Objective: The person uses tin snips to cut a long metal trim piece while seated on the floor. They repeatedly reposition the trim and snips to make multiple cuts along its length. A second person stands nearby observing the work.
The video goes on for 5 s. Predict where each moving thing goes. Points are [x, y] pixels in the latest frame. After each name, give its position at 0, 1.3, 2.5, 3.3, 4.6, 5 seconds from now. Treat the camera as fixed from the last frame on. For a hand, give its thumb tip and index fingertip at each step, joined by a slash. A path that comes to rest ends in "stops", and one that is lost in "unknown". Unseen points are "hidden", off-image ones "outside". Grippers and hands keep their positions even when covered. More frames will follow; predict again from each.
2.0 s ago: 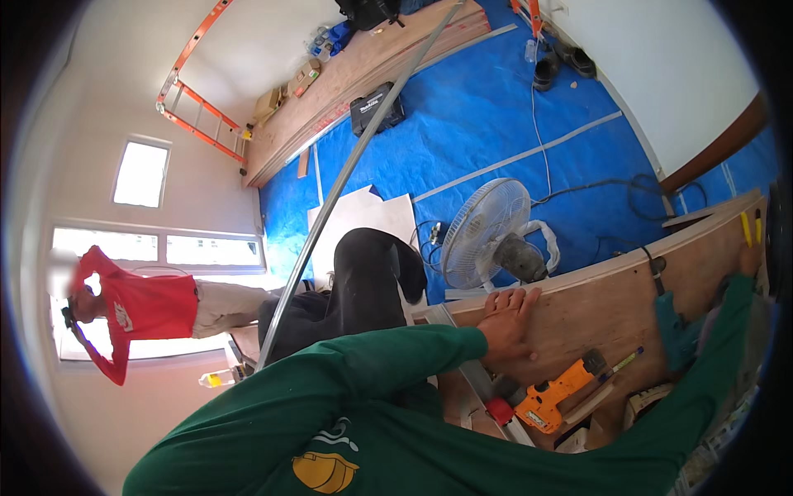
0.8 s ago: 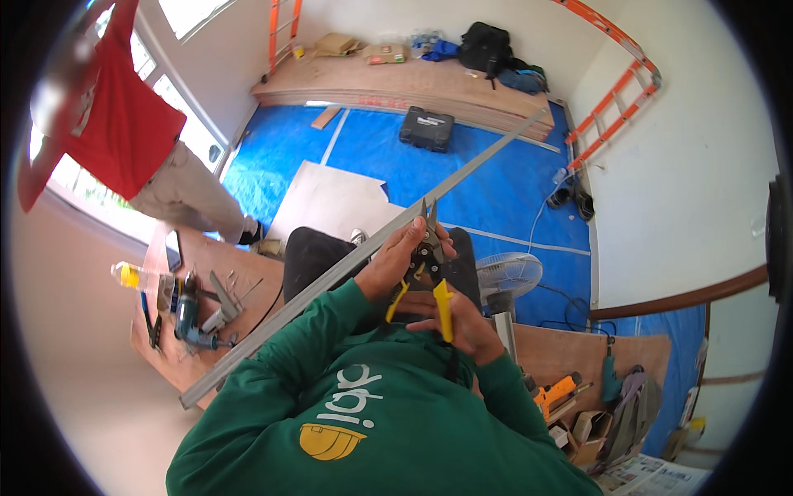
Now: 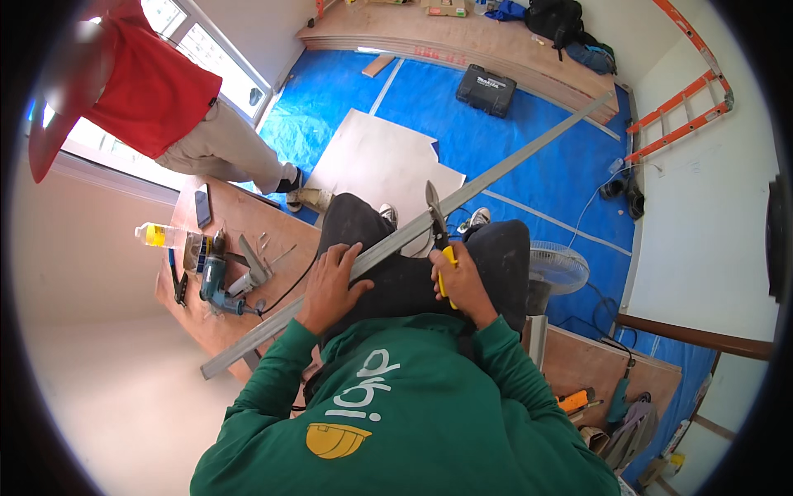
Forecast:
yellow-handled tin snips: [441, 238] [358, 258] [348, 234] [340, 233] stops
long metal trim strip: [403, 236] [371, 168] [363, 163] stops
left hand: [368, 283]/[357, 243] [307, 210]/[293, 209] [310, 198]/[298, 182] [306, 192]/[291, 186] [320, 194]/[296, 188] [320, 191]/[292, 187]
right hand: [434, 253]/[436, 256] [367, 294]/[372, 266] [345, 263]/[352, 250] [336, 259]/[339, 237] [338, 270]/[345, 262] [338, 265]/[346, 255]

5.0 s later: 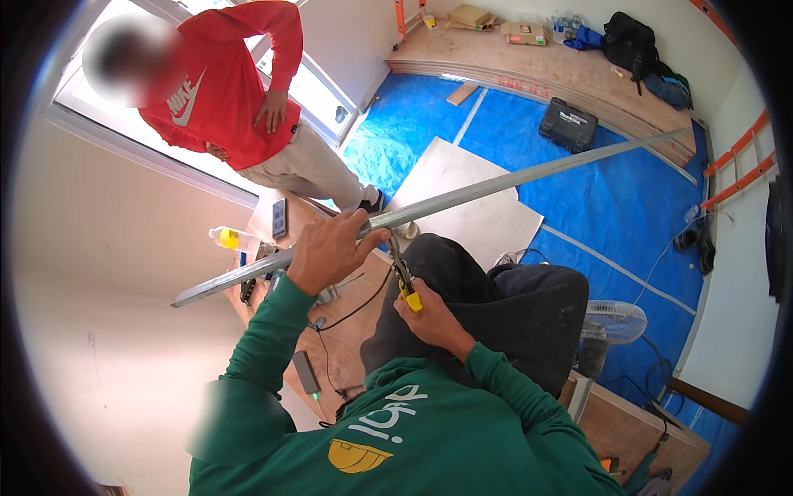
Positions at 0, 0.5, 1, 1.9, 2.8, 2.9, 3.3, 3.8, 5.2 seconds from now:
yellow-handled tin snips: [403, 273] [407, 272] [413, 275] [423, 289] [439, 292] [453, 295] [494, 296] [477, 296] [486, 321]
long metal trim strip: [434, 205] [432, 208] [423, 216] [434, 226] [441, 215] [447, 219] [472, 249] [444, 264] [444, 264]
left hand: [386, 234]/[361, 226] [381, 245]/[361, 227] [374, 241]/[364, 232] [369, 246]/[368, 243] [383, 247]/[374, 246] [381, 251]/[372, 252] [402, 299]/[391, 274] [454, 299]/[477, 314] [466, 337]/[484, 345]
right hand: [398, 302]/[407, 293] [400, 302]/[414, 302] [404, 305]/[414, 312] [404, 315]/[417, 324] [427, 326]/[417, 316] [444, 330]/[427, 319] [476, 347]/[465, 321] [470, 361]/[441, 330] [472, 382]/[459, 358]

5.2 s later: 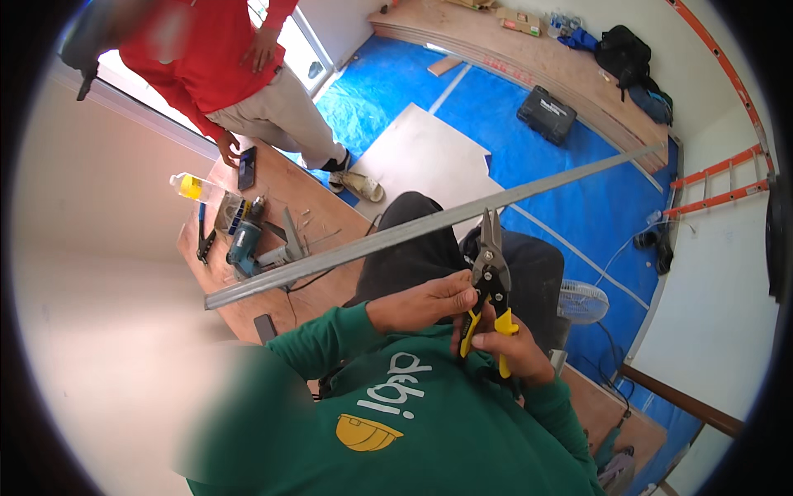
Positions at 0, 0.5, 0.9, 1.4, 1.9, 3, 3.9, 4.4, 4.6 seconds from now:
yellow-handled tin snips: [491, 279] [513, 295] [460, 254] [399, 233] [401, 228] [391, 237] [392, 248] [387, 231] [389, 224]
long metal trim strip: [428, 224] [430, 219] [435, 188] [430, 154] [447, 166] [453, 174] [448, 183] [449, 166] [445, 158]
left hand: [476, 294]/[487, 305] [381, 248]/[371, 217] [371, 216]/[360, 210] [360, 179]/[358, 169] [356, 187]/[376, 168] [363, 209]/[394, 166] [365, 218]/[393, 175] [361, 196]/[383, 164] [365, 178]/[385, 152]
right hand: [476, 343]/[458, 318] [497, 348]/[477, 311] [457, 298]/[455, 281] [401, 279]/[402, 277] [399, 270]/[399, 251] [379, 247]/[389, 218] [376, 246]/[384, 217] [375, 239]/[383, 230] [375, 239]/[383, 239]

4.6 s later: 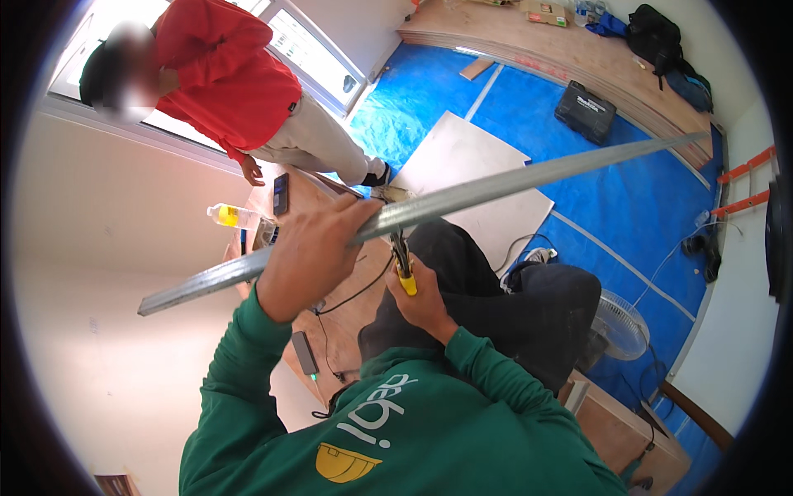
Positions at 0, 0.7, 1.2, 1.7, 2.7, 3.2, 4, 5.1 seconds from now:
yellow-handled tin snips: [403, 260] [424, 277] [426, 277] [516, 383] hidden hidden hidden hidden
long metal trim strip: [440, 202] [429, 215] [436, 222] [459, 220] [462, 257] [451, 257] [624, 209] [547, 249]
left hand: [356, 232]/[374, 203] [380, 239]/[392, 222] [390, 249]/[394, 238] [393, 244]/[393, 236] [378, 346]/[386, 342] [234, 336]/[256, 310] [602, 243]/[597, 210] [168, 261]/[188, 234]
right hand: [389, 276]/[397, 275] [408, 306]/[426, 317] [415, 307]/[424, 315] [496, 388]/[500, 369] [549, 427]/[565, 426] [531, 205]/[521, 213] [533, 234]/[527, 226] [522, 226]/[512, 229]

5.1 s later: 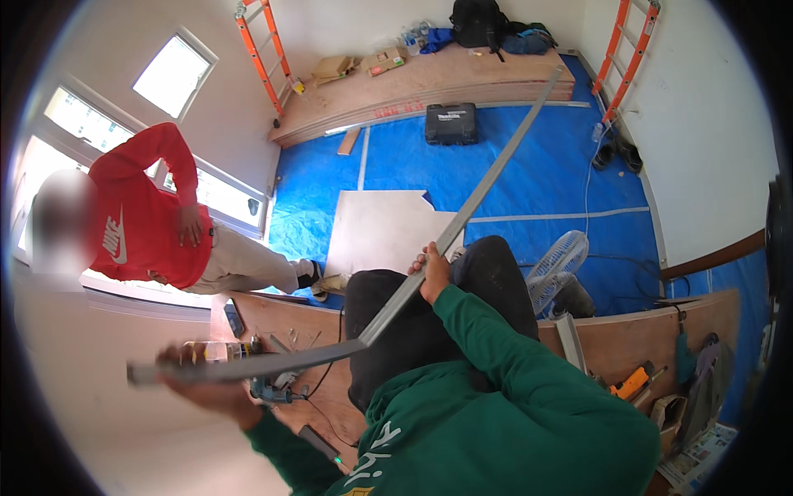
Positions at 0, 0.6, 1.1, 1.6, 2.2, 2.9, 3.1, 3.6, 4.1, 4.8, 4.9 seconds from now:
long metal trim strip: [446, 239] [474, 187] [419, 282] [441, 243] [473, 208] [418, 274] [443, 241] [470, 207] [399, 295] [483, 210] [475, 228]
left hand: [158, 372]/[167, 348] [452, 214]/[441, 202] [242, 441]/[236, 439] [247, 278]/[243, 244] [426, 190]/[412, 172] [200, 403]/[201, 378] [323, 207]/[289, 183] [437, 198]/[424, 182] [263, 434]/[265, 426] [448, 224]/[432, 201] [425, 214]/[407, 188]
right hand: [431, 241]/[424, 249] [428, 251]/[412, 252] [443, 245]/[427, 253] [445, 241]/[431, 250] [453, 237]/[437, 245] [447, 236]/[431, 248] [446, 237]/[431, 249] [448, 235]/[432, 242] [441, 235]/[424, 243] [456, 244]/[443, 246] [456, 245]/[446, 249]

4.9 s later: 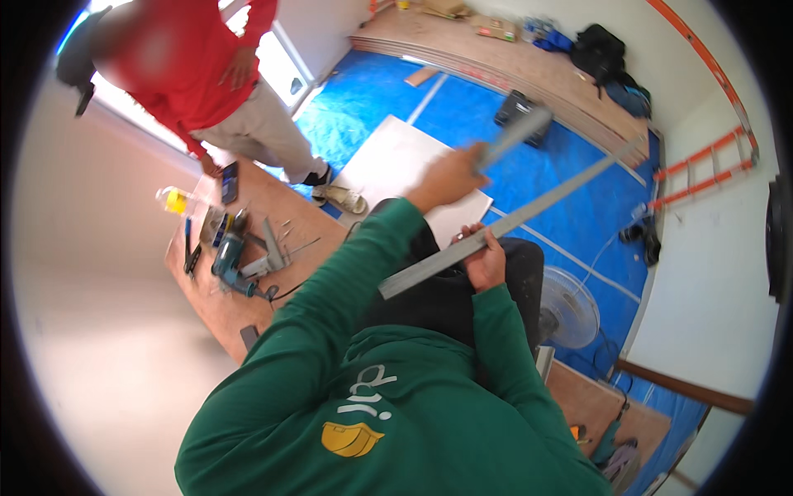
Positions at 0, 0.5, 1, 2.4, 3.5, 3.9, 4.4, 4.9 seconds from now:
yellow-handled tin snips: hidden hidden hidden hidden [568, 300] [518, 289] [445, 315] [490, 271]
long metal trim strip: [511, 222] [508, 218] [503, 209] [485, 200] [414, 228] [342, 203] [330, 168] [338, 163]
short metal trim offcut: [477, 164] [412, 178] [466, 218] hidden [440, 219] stops
left hand: [485, 184]/[479, 151] [426, 190]/[436, 164] [431, 215]/[434, 214] [419, 230]/[427, 230] [285, 400]/[305, 372] [287, 364]/[297, 334] [308, 275]/[317, 257] [341, 228]/[349, 221]
right hand: [490, 228]/[478, 226] [485, 231]/[468, 223] [470, 220]/[451, 215] [472, 431]/[494, 422] [538, 315]/[554, 297] [503, 308]/[503, 293] [439, 362]/[460, 315] [479, 311]/[491, 279]

